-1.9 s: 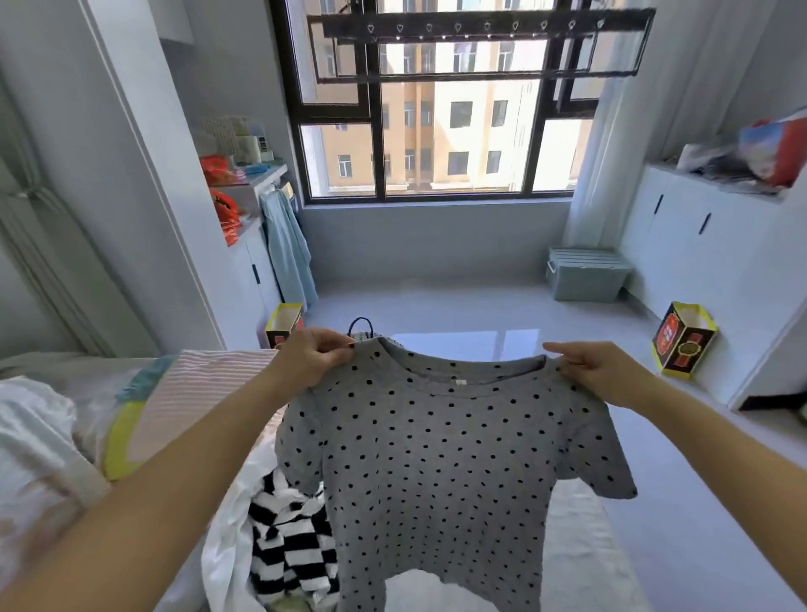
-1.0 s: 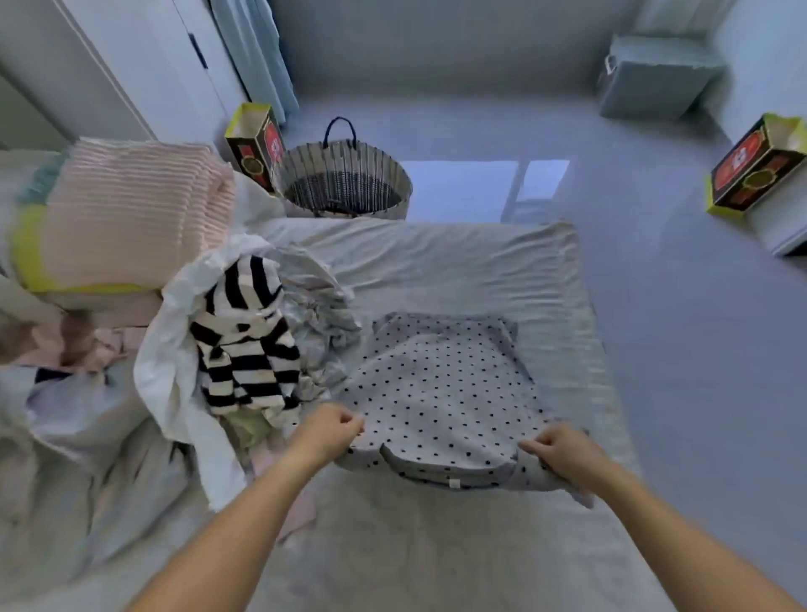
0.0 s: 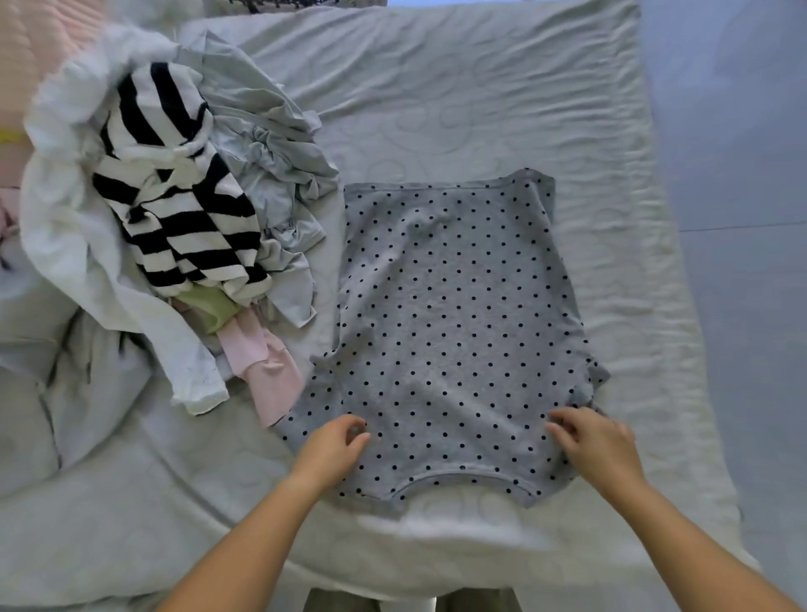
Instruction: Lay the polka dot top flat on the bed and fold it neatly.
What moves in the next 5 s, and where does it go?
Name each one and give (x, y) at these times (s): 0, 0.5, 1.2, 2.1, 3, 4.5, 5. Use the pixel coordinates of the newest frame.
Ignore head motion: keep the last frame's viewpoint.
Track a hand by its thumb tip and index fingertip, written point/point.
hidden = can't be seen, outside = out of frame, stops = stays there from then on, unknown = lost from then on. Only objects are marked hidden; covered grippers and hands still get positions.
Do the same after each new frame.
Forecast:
gray polka dot top: (451, 341) (446, 340) (477, 356) (466, 345) (460, 338) (442, 344) (442, 344)
left hand: (367, 429)/(364, 421) (442, 382)/(430, 360) (551, 302)/(541, 278) (531, 197)/(533, 207) (482, 186)/(487, 198) (371, 266)/(384, 223) (317, 352)/(285, 328)
right hand: (548, 421)/(548, 415) (603, 409)/(604, 421) (621, 434)/(631, 439) (615, 407)/(634, 419) (587, 433)/(565, 429) (330, 444)/(371, 379) (371, 290)/(364, 242)

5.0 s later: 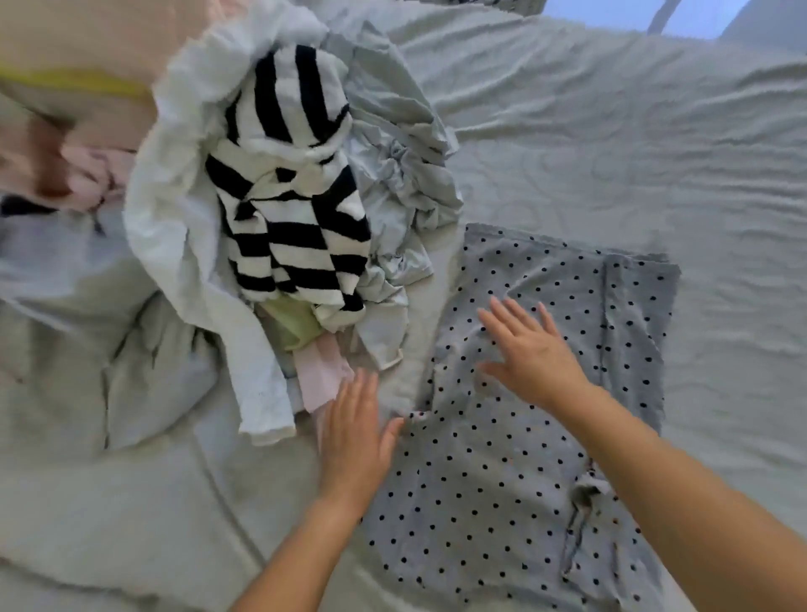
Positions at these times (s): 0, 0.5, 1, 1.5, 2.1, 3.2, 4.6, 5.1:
gray polka dot top: (536, 429) (536, 429) (541, 408) (557, 424) (553, 417) (540, 394) (540, 389) (547, 388)
left hand: (402, 412)/(369, 369) (403, 499)/(365, 471) (408, 515)/(397, 477) outside/(547, 556) (528, 552)/(512, 489) (439, 610)/(487, 558) (468, 588)/(475, 546) (479, 580)/(472, 553)
right hand: (476, 355)/(480, 297) (448, 271)/(425, 252) (488, 247)/(480, 254) (558, 287)/(541, 282) (554, 372)/(535, 326) outside/(598, 578) outside/(593, 585) outside/(628, 595)

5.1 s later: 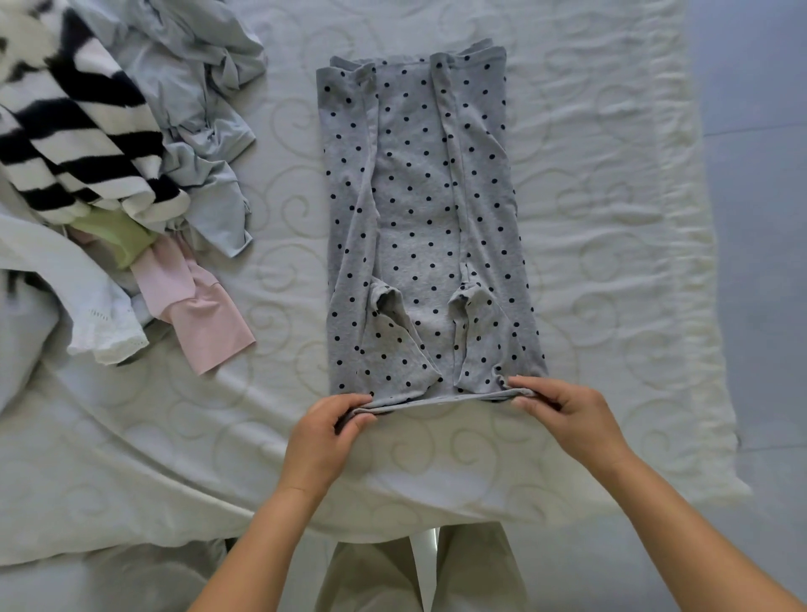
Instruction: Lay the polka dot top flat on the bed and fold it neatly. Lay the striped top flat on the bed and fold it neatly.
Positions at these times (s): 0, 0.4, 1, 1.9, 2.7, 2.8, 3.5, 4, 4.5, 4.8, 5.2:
gray polka dot top: (422, 233) (428, 280) (434, 321) (434, 283) (431, 277) (429, 277) (532, 145) (555, 124) (570, 99) stops
black and white striped top: (69, 120) (69, 120) (69, 120) (69, 120) (69, 120) (69, 120) (69, 120) (69, 120) (69, 120) (69, 120) (74, 95)
left hand: (371, 414)/(371, 399) (377, 466)/(382, 449) (388, 326)/(381, 331) (418, 261)/(396, 214) (374, 257)/(323, 213) (371, 260)/(319, 215) (512, 115)/(491, 12) (563, 112)/(546, 67) (356, 155)/(328, 102) (80, 142)/(21, 88) outside
right hand: (515, 404)/(509, 380) (526, 443)/(515, 423) (507, 324)/(506, 326) (450, 238)/(458, 201) (502, 246)/(533, 202) (492, 253)/(517, 208) (617, 107)/(636, 41) (595, 105)/(622, 63) (507, 152)/(534, 123) (282, 146)/(302, 99) outside/(2, 10)

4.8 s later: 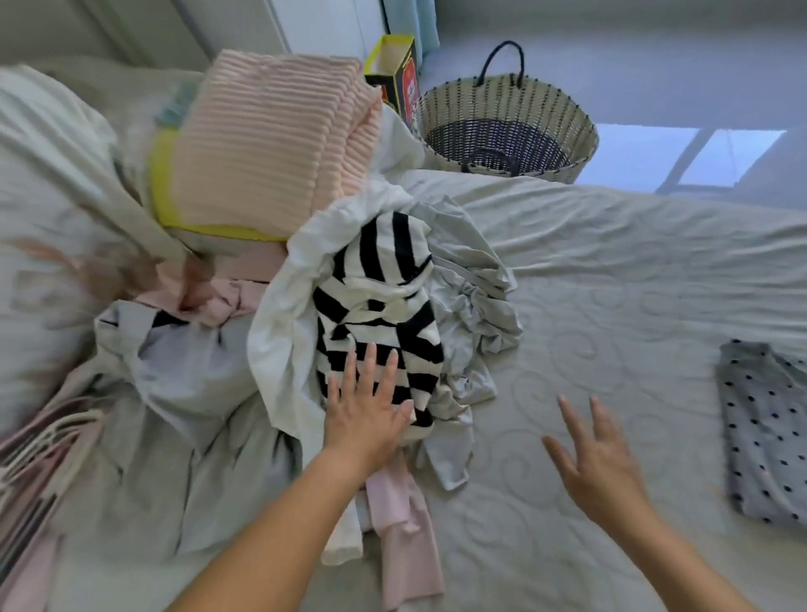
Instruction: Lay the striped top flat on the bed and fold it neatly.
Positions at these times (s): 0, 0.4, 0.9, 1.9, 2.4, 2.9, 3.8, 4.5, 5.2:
black and white striped top: (378, 322) (376, 324) (385, 327) (465, 357) hidden hidden hidden hidden hidden
left hand: (412, 395)/(386, 344) (361, 325)/(350, 280) (378, 309)/(375, 278) (399, 240)/(418, 253) unknown
right hand: (545, 435)/(563, 396) (382, 321)/(392, 293) (400, 302)/(398, 284) unknown

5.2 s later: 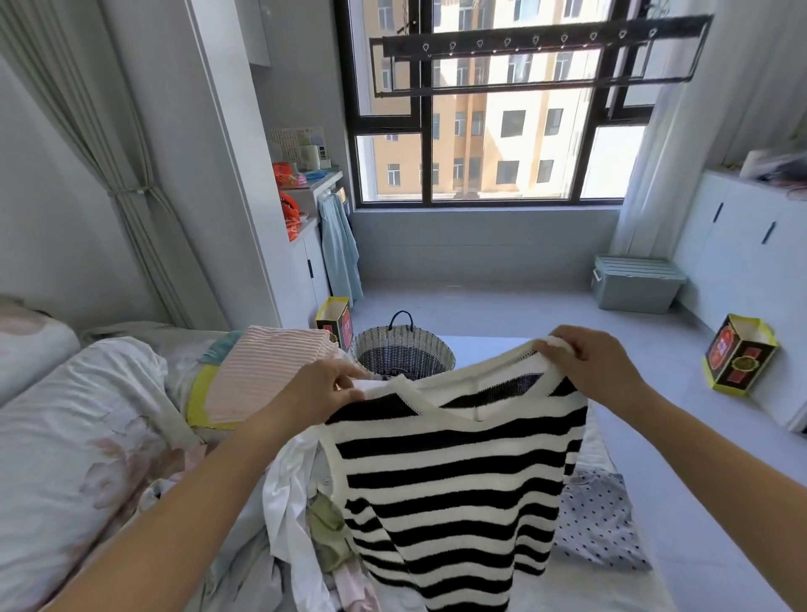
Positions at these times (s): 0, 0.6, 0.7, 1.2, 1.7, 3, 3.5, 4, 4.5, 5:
black and white striped top: (454, 480) (491, 458) (492, 466) (463, 475) (450, 441) (465, 439) (472, 407) (477, 461) (480, 584) outside
left hand: (365, 393)/(368, 371) (371, 396)/(410, 402) (369, 393)/(409, 397) (349, 377)/(388, 382) (326, 348)/(371, 353) (368, 370)/(390, 369) (387, 339)/(405, 336) (404, 481)/(421, 487) outside outside
right hand: (534, 340)/(552, 360) (561, 333)/(551, 338) (564, 342)/(562, 358) (558, 395)/(535, 390) (531, 356)/(559, 371) (562, 368)/(540, 361) (568, 341)/(538, 334) (565, 477)/(538, 471) outside outside

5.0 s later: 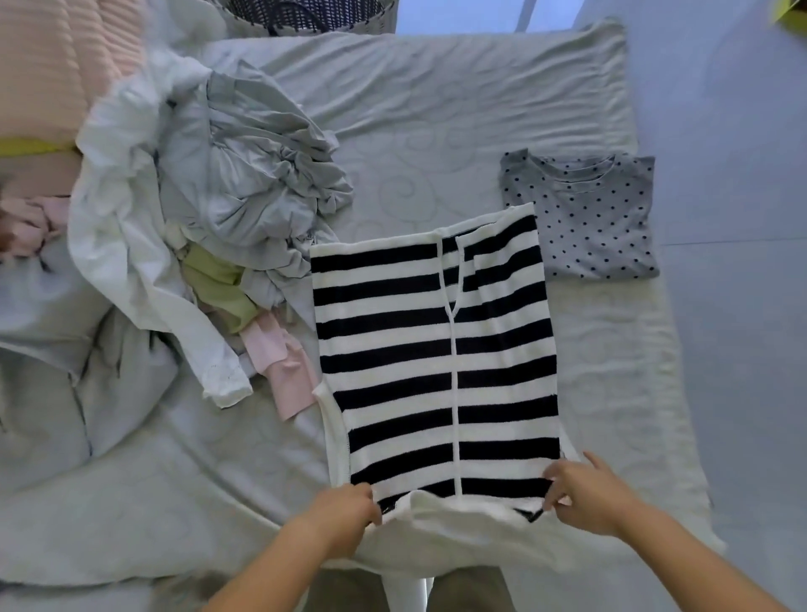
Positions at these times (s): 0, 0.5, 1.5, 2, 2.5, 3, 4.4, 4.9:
black and white striped top: (441, 372) (445, 379) (478, 381) (468, 372) (460, 368) (458, 367) (464, 368) (466, 367)
left hand: (360, 519)/(382, 513) (419, 363)/(427, 338) (537, 238)/(530, 197) (496, 216)/(520, 212) (468, 209)/(485, 211) (480, 211)/(496, 207) (516, 236)/(516, 231) (529, 235)/(523, 227)
right hand: (557, 500)/(539, 511) (568, 412)/(562, 394) (575, 429)/(562, 420) (545, 407)/(547, 392) (527, 412)/(536, 410) (528, 355)/(539, 333) (555, 428)/(564, 436) (551, 458)/(559, 468)

